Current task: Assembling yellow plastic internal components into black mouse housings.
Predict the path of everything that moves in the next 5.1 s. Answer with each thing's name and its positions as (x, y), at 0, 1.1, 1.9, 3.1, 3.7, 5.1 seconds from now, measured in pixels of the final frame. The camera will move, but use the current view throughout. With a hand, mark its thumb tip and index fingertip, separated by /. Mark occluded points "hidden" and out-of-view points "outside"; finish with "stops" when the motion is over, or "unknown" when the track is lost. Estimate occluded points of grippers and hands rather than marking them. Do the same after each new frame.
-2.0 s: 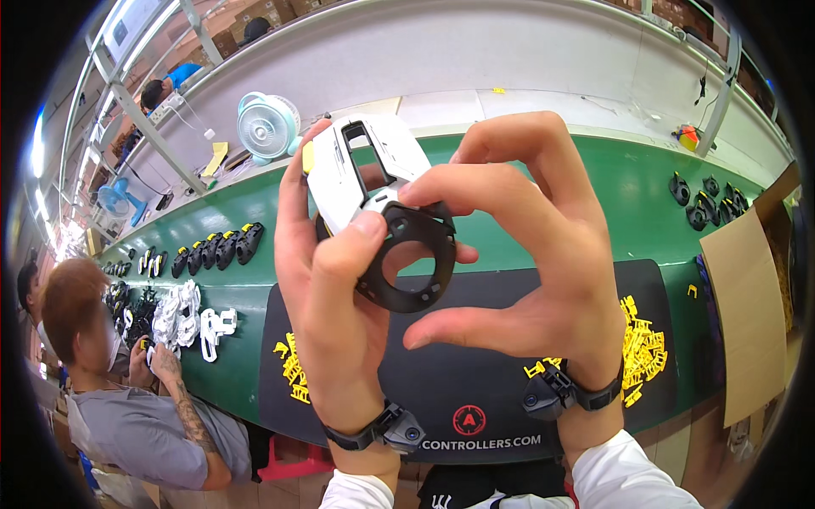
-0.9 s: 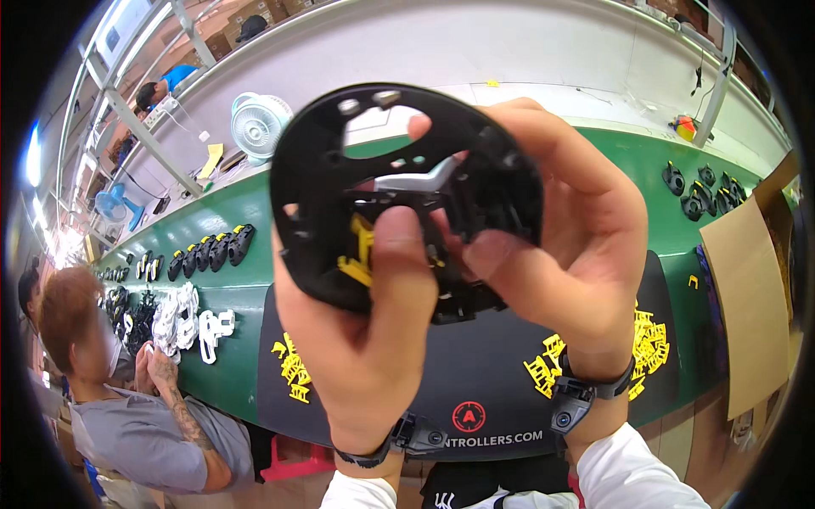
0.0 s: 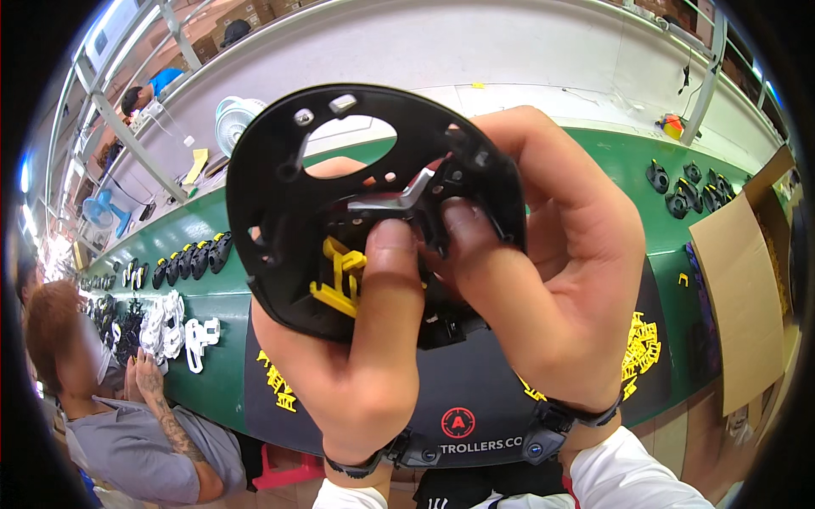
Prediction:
white and black mouse housing: (376, 210) (420, 197) (391, 234) (374, 238) stops
yellow plastic clip: hidden hidden hidden (593, 335) (587, 358) (642, 340)
left hand: (400, 245)/(345, 157) (420, 193)/(400, 167) (375, 228)/(392, 226) outside outside unknown
right hand: (475, 211)/(447, 163) (463, 212)/(442, 145) (418, 271)/(390, 232) (594, 339)/(599, 333) (589, 362)/(591, 354) (647, 357)/(650, 336)

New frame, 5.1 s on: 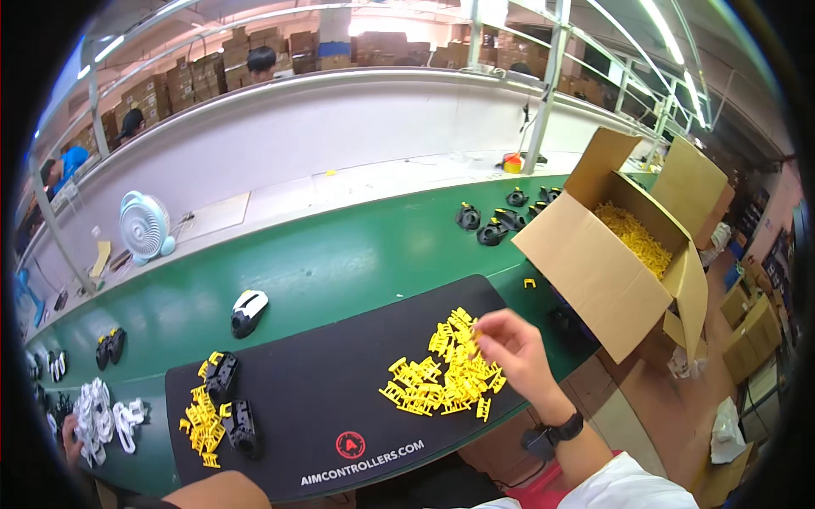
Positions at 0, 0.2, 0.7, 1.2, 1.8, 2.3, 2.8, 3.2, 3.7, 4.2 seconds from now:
black mouse housing: (492, 233) (492, 233) (491, 234) (315, 319) (353, 324) (357, 328) (349, 341) (351, 341) (334, 350) (285, 290)
yellow plastic clip: (475, 328) (480, 287) (483, 243) (367, 324) (369, 322) (366, 325) (360, 339) (363, 325) hidden hidden
left hand: (141, 406)/(151, 329) (95, 351)/(114, 268) (334, 324)/(349, 329) (321, 314)/(329, 297) (371, 359)/(349, 310) (372, 353)/(352, 308) (333, 339)/(351, 317) (322, 329)/(362, 327) (308, 331)/(341, 329) (299, 290)/(281, 255)
right hand: (486, 339)/(482, 323) (484, 288)/(480, 280) (485, 239)/(485, 239) (375, 311)/(368, 311) (380, 319)/(375, 308) (378, 321)/(374, 313) (366, 342)/(366, 330) (381, 374)/(367, 350) (357, 382)/(354, 358) (450, 314)/(450, 304)

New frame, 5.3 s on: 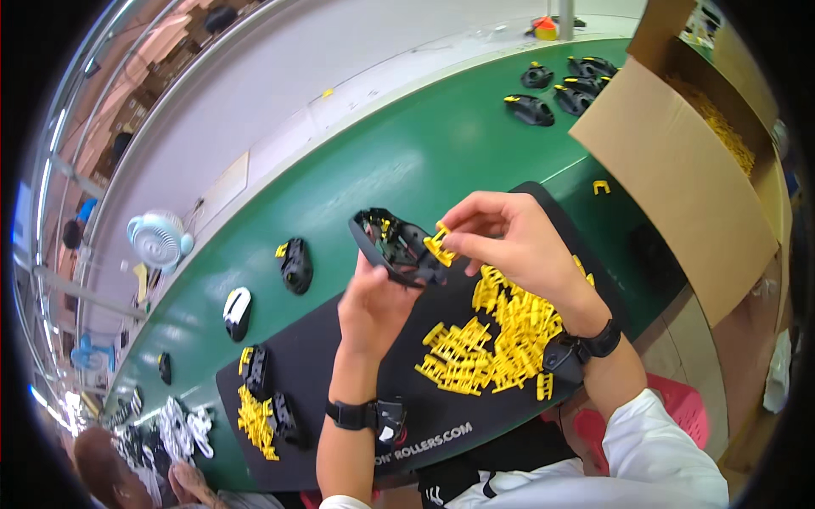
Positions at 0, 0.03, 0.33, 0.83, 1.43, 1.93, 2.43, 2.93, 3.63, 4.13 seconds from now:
black mouse housing: (396, 248) (387, 265) (355, 331) (360, 330) (343, 345) (339, 354) (341, 365) (329, 265) (287, 286) (287, 286)
black mouse housing: (530, 109) (530, 109) (530, 109) (530, 109) (530, 109) (530, 109) (530, 109) (530, 109) (499, 122) (463, 124)
yellow plastic clip: (439, 244) (426, 258) (379, 305) (389, 311) (386, 319) (384, 331) hidden hidden hidden hidden
yellow plastic clip: hidden hidden hidden hidden hidden hidden hidden (418, 308) (515, 162) (491, 173)
left hand: (381, 257)/(390, 213) (378, 288)/(379, 232) (387, 348)/(342, 281) (417, 353)/(354, 286) (358, 342)/(353, 281) (333, 320)/(381, 283) (330, 316)/(375, 310) (338, 238)/(306, 218) (521, 149)/(509, 122) (477, 132)/(469, 140)
right hand: (449, 233)/(444, 223) (436, 246)/(432, 237) (390, 298)/(385, 285) (399, 305)/(393, 295) (401, 307)/(391, 294) (396, 356)/(391, 331) (399, 378)/(383, 351) (423, 308)/(424, 294) (526, 165)/(523, 156) (500, 175)/(492, 165)

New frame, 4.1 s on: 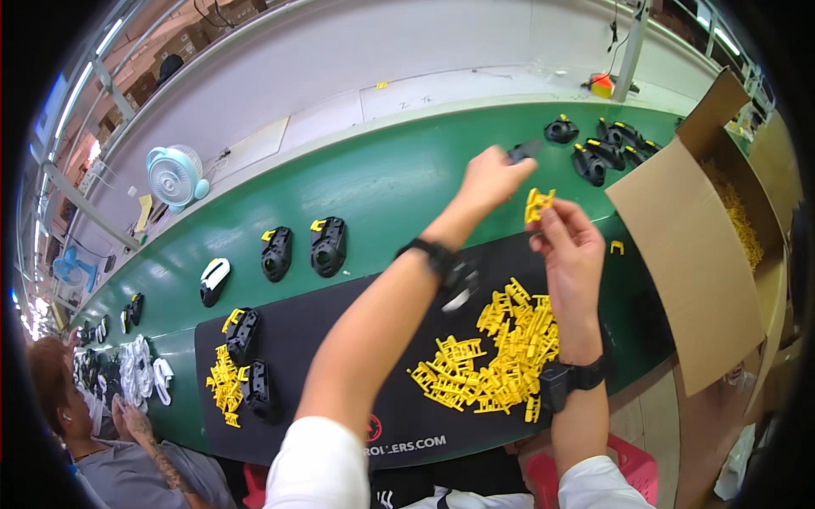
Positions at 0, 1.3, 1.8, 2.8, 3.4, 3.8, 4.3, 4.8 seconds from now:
black mouse housing: (522, 155) (404, 289) (417, 298) (394, 307) (368, 264) (323, 256) stops
black mouse housing: (588, 165) (588, 165) (588, 165) (588, 165) (588, 165) (588, 165) (566, 170) (483, 206)
yellow plastic clip: (537, 206) (428, 287) (429, 286) (416, 305) (375, 265) hidden hidden hidden
yellow plastic clip: hidden hidden hidden hidden hidden hidden (540, 214) (499, 227)
left hand: (529, 166)/(518, 171) (391, 299)/(412, 266) (428, 321)/(416, 275) (367, 278)/(421, 267) (357, 249)/(376, 250) (390, 205)/(370, 181) (566, 200)/(561, 180) (451, 218)/(462, 202)
right hand: (545, 210)/(540, 200) (441, 292)/(442, 280) (446, 286)/(446, 276) (420, 325)/(427, 305) (425, 324)/(440, 291) (446, 307)/(448, 306) (548, 213)/(548, 204) (510, 225)/(512, 220)

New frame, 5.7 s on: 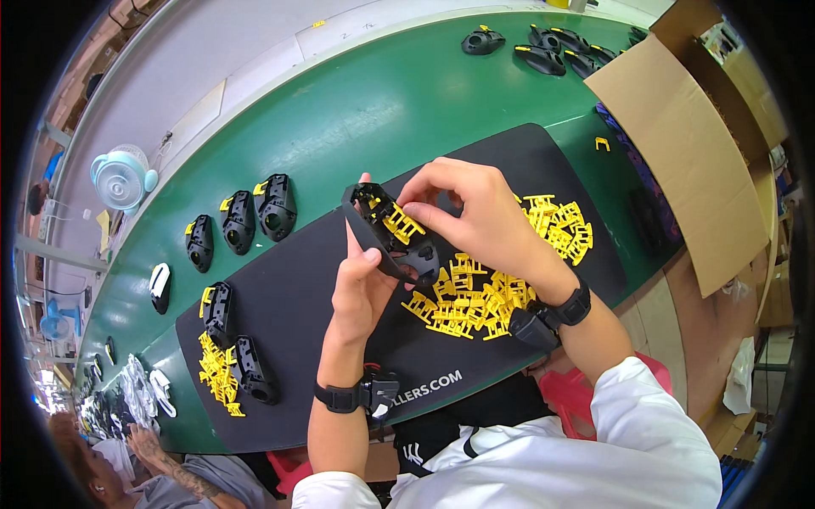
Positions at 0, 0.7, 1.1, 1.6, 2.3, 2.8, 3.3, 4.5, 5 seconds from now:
black mouse housing: (391, 237) (368, 246) (365, 258) (306, 185) (298, 201) stops
black mouse housing: (483, 41) (483, 41) (483, 41) (483, 41) (472, 46) (419, 141) (397, 211) (373, 245) (374, 253)
yellow plastic clip: (402, 225) (389, 243) hidden hidden hidden hidden hidden hidden hidden
yellow plastic clip: hidden hidden hidden hidden (481, 118) (436, 154) (407, 200) (400, 234) (399, 246)
left hand: (375, 248)/(363, 183) (326, 212)/(392, 181) (328, 225)/(387, 231) (325, 183)/(289, 157) (464, 73)/(440, 63) (371, 171)/(377, 139) (422, 252)/(359, 166) (339, 207)/(391, 182) (347, 211)/(403, 196)
right hand: (415, 209)/(417, 200) (407, 277)/(402, 237) (401, 307)/(392, 270) (421, 275)/(447, 260) (486, 120)/(490, 120) (448, 149)/(447, 141) (417, 193)/(418, 181) (403, 233)/(410, 215) (403, 254)/(407, 238)

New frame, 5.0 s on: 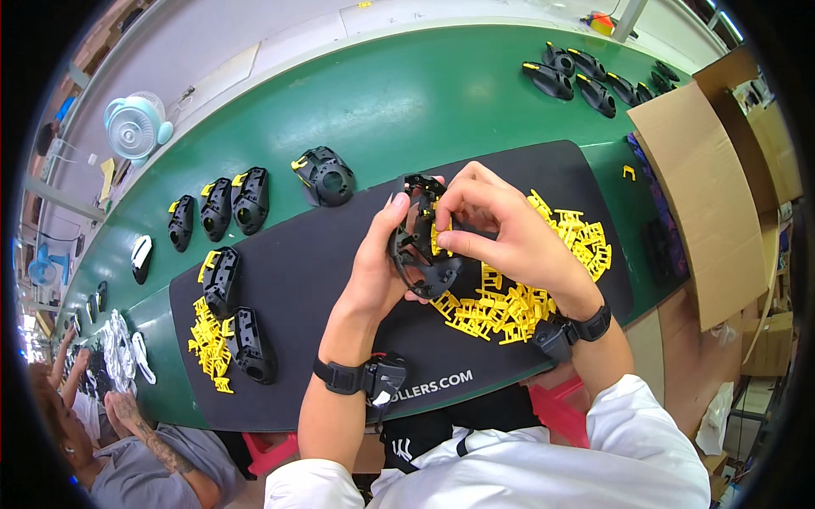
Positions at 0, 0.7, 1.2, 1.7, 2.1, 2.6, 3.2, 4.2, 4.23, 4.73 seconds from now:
black mouse housing: (422, 237) (412, 226) (328, 141) (300, 166) stops
black mouse housing: (549, 80) (549, 80) (549, 80) (549, 80) (519, 87) (433, 107) (442, 206) (430, 227) (429, 227) (415, 229)
yellow plastic clip: hidden hidden hidden (469, 223) (506, 167) (524, 131) (456, 190) (444, 222) (443, 222) (435, 232)
left hand: (392, 189)/(445, 185) (377, 195)/(440, 199) (358, 139)/(311, 128) (475, 95)/(483, 66) (522, 110)/(516, 88) (415, 109)/(411, 99) (447, 241)/(418, 173) (410, 217)/(412, 165) (411, 215)/(414, 166) (367, 191)/(435, 191)
right hand: (442, 243)/(448, 227) (449, 275)/(438, 241) (490, 271)/(490, 244) (481, 227)/(480, 219) (514, 163)/(511, 152) (534, 145)/(525, 127) (469, 193)/(468, 176) (453, 213)/(451, 205) (451, 216)/(451, 209) (447, 282)/(445, 241)

